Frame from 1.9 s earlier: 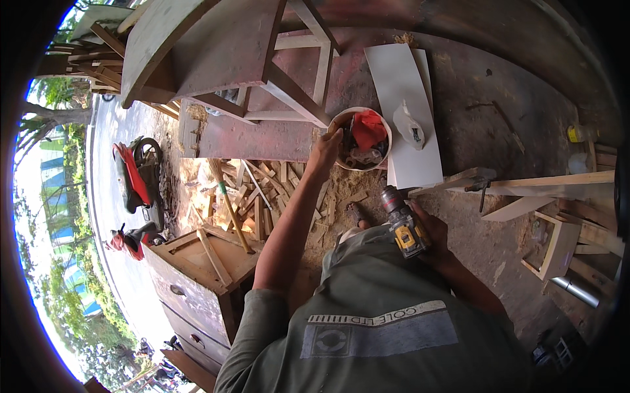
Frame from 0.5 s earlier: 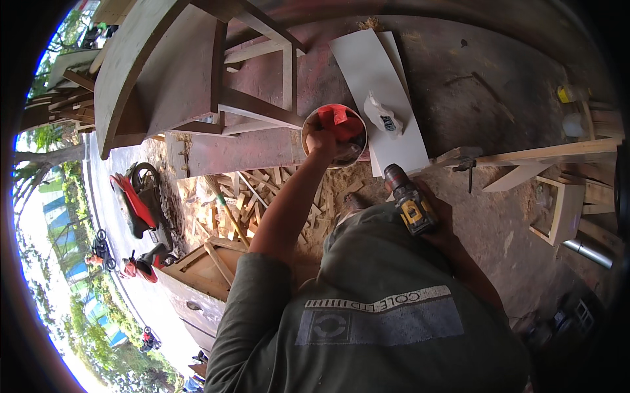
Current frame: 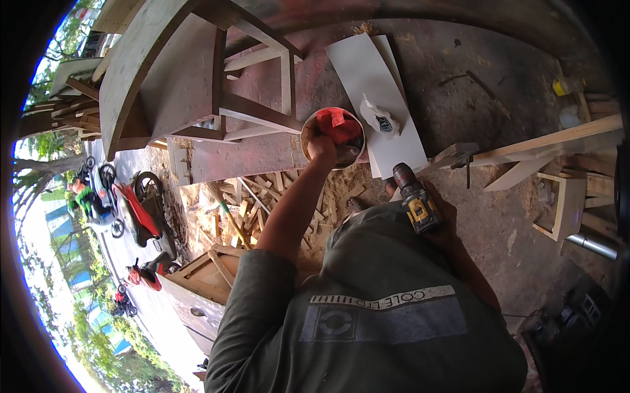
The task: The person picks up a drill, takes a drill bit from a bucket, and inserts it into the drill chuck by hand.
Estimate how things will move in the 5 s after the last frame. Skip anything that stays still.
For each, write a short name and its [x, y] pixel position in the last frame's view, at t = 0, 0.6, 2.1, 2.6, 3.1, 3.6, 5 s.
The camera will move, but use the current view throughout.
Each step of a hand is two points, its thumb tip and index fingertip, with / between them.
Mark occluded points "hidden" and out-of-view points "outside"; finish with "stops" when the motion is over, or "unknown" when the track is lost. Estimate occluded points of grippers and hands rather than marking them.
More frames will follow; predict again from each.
yellow and black cordless drill: [416, 201] [423, 204] [421, 198] [429, 196] [425, 200] [426, 198] [382, 232]
left hand: [326, 129]/[325, 121] [326, 129]/[322, 119] [331, 127]/[334, 117] [335, 131]/[335, 115] [335, 134]/[334, 120] [338, 138]/[342, 133] [295, 203]/[296, 200]
right hand: [410, 218]/[427, 179] [415, 220]/[435, 182] [413, 210]/[427, 178] [418, 207]/[435, 176] [417, 211]/[431, 179] [416, 208]/[436, 177] [376, 221]/[376, 203]

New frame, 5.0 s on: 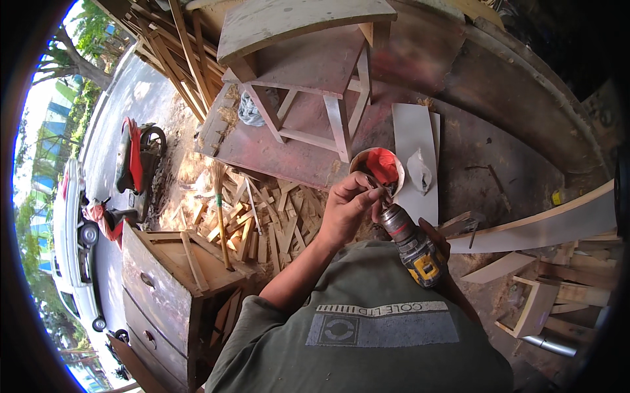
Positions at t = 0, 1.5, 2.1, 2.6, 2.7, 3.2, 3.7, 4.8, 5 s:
yellow and black cordless drill: [414, 249] [391, 252] [375, 248] [374, 257] [375, 257] [380, 259] [398, 244] [433, 233] [436, 224]
short metal drill bit: [382, 196] hidden hidden hidden hidden hidden [372, 206] [412, 197] [408, 192]
left hand: [374, 192]/[374, 190] [360, 190]/[367, 201] [352, 194]/[357, 206] [348, 202]/[355, 216] [348, 202]/[355, 216] [351, 203]/[358, 217] [350, 192]/[358, 195] [360, 182]/[358, 178] [365, 187]/[362, 187]
right hand: [414, 237]/[417, 224] [393, 254]/[402, 223] [388, 244]/[387, 222] [388, 250]/[386, 227] [391, 248]/[386, 227] [396, 249]/[390, 228] [402, 252]/[408, 224] [429, 243]/[437, 220] [431, 237]/[435, 219]

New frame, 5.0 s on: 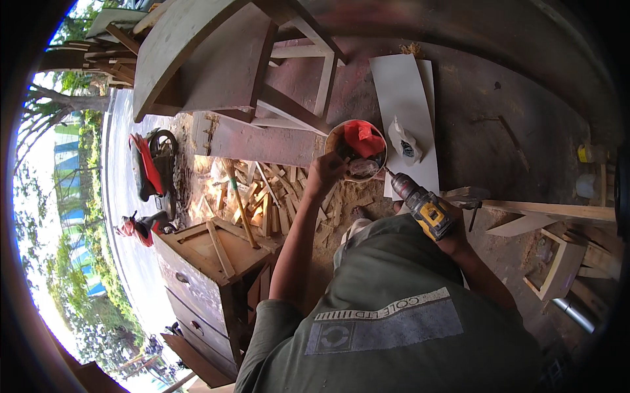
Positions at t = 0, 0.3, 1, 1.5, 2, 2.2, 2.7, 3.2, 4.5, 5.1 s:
yellow and black cordless drill: [423, 207] [435, 197] [447, 207] [415, 215] [338, 288] [316, 319] [296, 349] [265, 366] outside outside
short metal drill bit: [388, 171] [396, 163] [415, 168] [372, 192] [298, 288] [289, 322] [296, 359] [272, 378] hidden outside
thin metal drill bit: hidden hidden hidden hidden [286, 294] [277, 332] [285, 387] outside outside outside
left hand: [345, 165]/[343, 165] [368, 163]/[355, 160] [362, 143]/[360, 136] [324, 201]/[326, 196] [281, 298]/[282, 292] [274, 335]/[275, 331] [285, 388]/[283, 387] outside outside outside
right hand: [418, 223]/[423, 202] [431, 215]/[434, 198] [439, 223]/[445, 209] [415, 232]/[413, 210] [346, 296]/[327, 286] [324, 325]/[304, 316] [306, 352]/[293, 351] [272, 365]/[261, 371] outside outside

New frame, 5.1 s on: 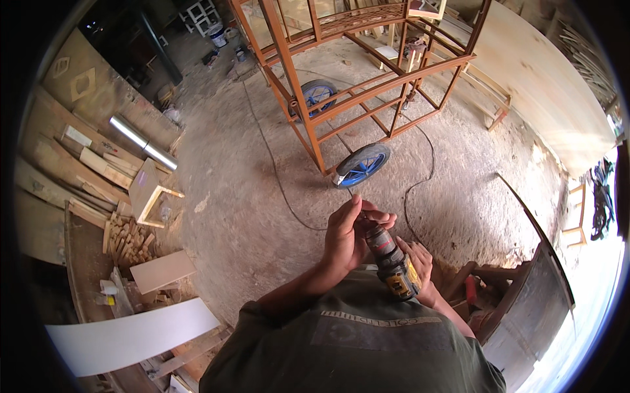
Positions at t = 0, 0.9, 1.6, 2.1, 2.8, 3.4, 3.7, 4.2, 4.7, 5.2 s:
yellow and black cordless drill: [393, 264] [395, 246] [390, 270] [383, 270] [390, 269] [394, 271] [395, 273] [400, 281] [407, 282] [400, 272]
short metal drill bit: [366, 218] [361, 206] [372, 219] [381, 230] [395, 231] [400, 232] hidden hidden hidden [412, 232]
thin metal drill bit: [350, 194] [342, 183] [393, 208] [381, 226] [397, 227] [401, 228] hidden hidden hidden hidden
left hand: [352, 197]/[370, 206] [346, 196]/[377, 191] [384, 220]/[401, 238] [366, 239]/[390, 233] [385, 244]/[402, 227] [393, 246]/[406, 226] [398, 252]/[408, 230] [405, 256]/[414, 232] [412, 257]/[419, 231] [406, 259]/[410, 228]
right hand: [386, 271]/[398, 244] [397, 241]/[395, 215] [406, 211]/[394, 216] [402, 246]/[394, 230] [407, 244]/[408, 225] [408, 249]/[409, 226] [410, 247]/[411, 228] [415, 254]/[419, 232] [419, 254]/[424, 231] [420, 246]/[422, 227]

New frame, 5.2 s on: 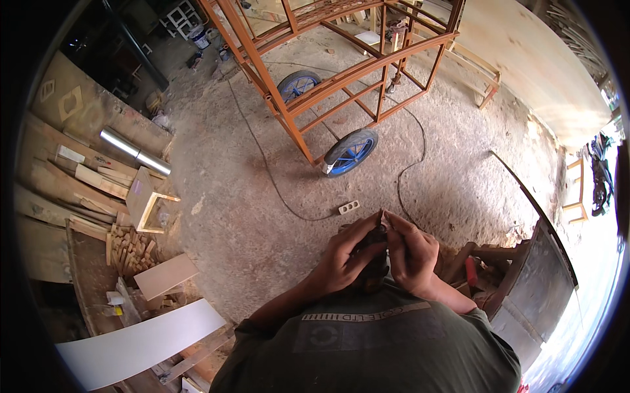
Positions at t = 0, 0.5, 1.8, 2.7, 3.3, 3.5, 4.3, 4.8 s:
yellow and black cordless drill: [373, 261] [367, 259] [372, 257] [377, 257] [380, 251] [380, 242] [376, 247] [375, 248]
short metal drill bit: [382, 218] [378, 219] [379, 209] [382, 204] [385, 207] [387, 207] [384, 212] [377, 213]
thin metal drill bit: hidden [378, 215] hidden hidden hidden [407, 186] hidden hidden
left hand: [379, 248]/[380, 214] [381, 253]/[376, 225] [382, 244]/[374, 218] [389, 241]/[378, 217] [393, 242]/[383, 218] [400, 241]/[384, 214] [375, 238]/[389, 215] [369, 236]/[381, 217]
right hand: [392, 233]/[391, 213] [386, 239]/[385, 216] [385, 230]/[386, 206] [388, 231]/[390, 212] [394, 213]/[397, 204] [413, 202]/[409, 191] [406, 221]/[405, 208] [396, 232]/[397, 208]

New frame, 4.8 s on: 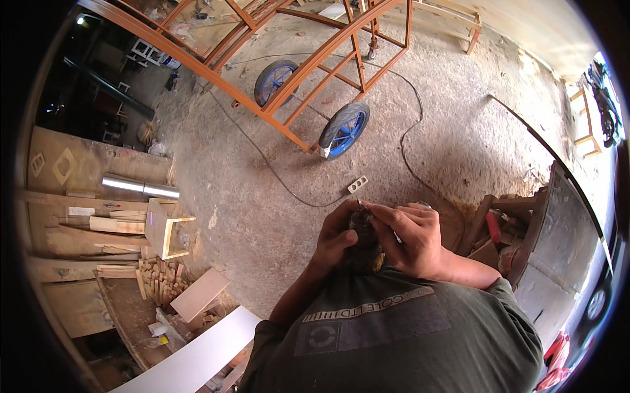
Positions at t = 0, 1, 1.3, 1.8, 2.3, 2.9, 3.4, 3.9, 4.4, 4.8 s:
yellow and black cordless drill: [364, 244] [375, 229] [379, 221] [400, 193] [410, 173] [386, 118] [375, 87] [401, 43] [417, 29] [422, 17]
short metal drill bit: [359, 205] [372, 191] [376, 183] [396, 157] [399, 143] [380, 92] [373, 67] [391, 30] [403, 16] [408, 6]
left hand: [352, 233]/[367, 207] [367, 219]/[376, 194] [371, 210]/[381, 187] [400, 187]/[400, 163] [394, 162]/[417, 154] [366, 97]/[399, 106] [361, 70]/[388, 78] [385, 30]/[399, 33] [400, 17]/[412, 22] [406, 5]/[414, 11]
right hand: [380, 225]/[371, 202] [391, 206]/[386, 188] [397, 199]/[391, 181] [418, 159]/[415, 147] [431, 139]/[435, 129] [399, 98]/[397, 81] [386, 65]/[382, 49] [406, 22]/[400, 8] [415, 7]/outside outside

